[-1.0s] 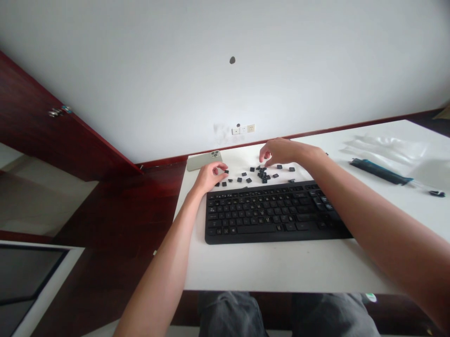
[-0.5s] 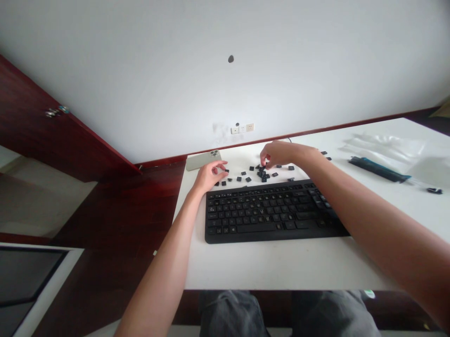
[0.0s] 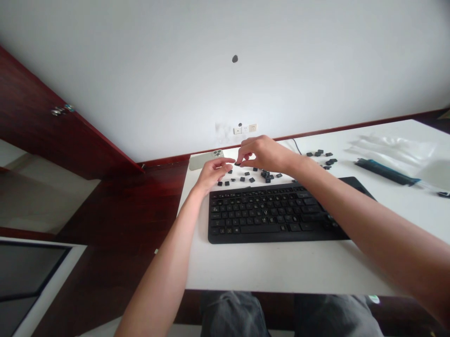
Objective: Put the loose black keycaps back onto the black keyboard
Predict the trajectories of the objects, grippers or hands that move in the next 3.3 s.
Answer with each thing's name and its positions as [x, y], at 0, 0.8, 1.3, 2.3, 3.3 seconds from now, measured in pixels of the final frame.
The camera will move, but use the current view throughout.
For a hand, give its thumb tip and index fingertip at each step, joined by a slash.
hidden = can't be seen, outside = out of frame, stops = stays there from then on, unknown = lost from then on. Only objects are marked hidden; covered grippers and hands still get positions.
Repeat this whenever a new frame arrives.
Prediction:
small black keycap: [237, 164] [235, 166] [257, 156] [270, 156] [270, 156]
left hand: [233, 164]/[235, 162] [235, 167]/[232, 166] [227, 163]/[225, 167] [246, 182]/[237, 192] [239, 170]/[233, 182]
right hand: [240, 163]/[239, 165] [239, 167]/[232, 168] [262, 157]/[253, 156] [279, 156]/[273, 156] [254, 184]/[249, 188]

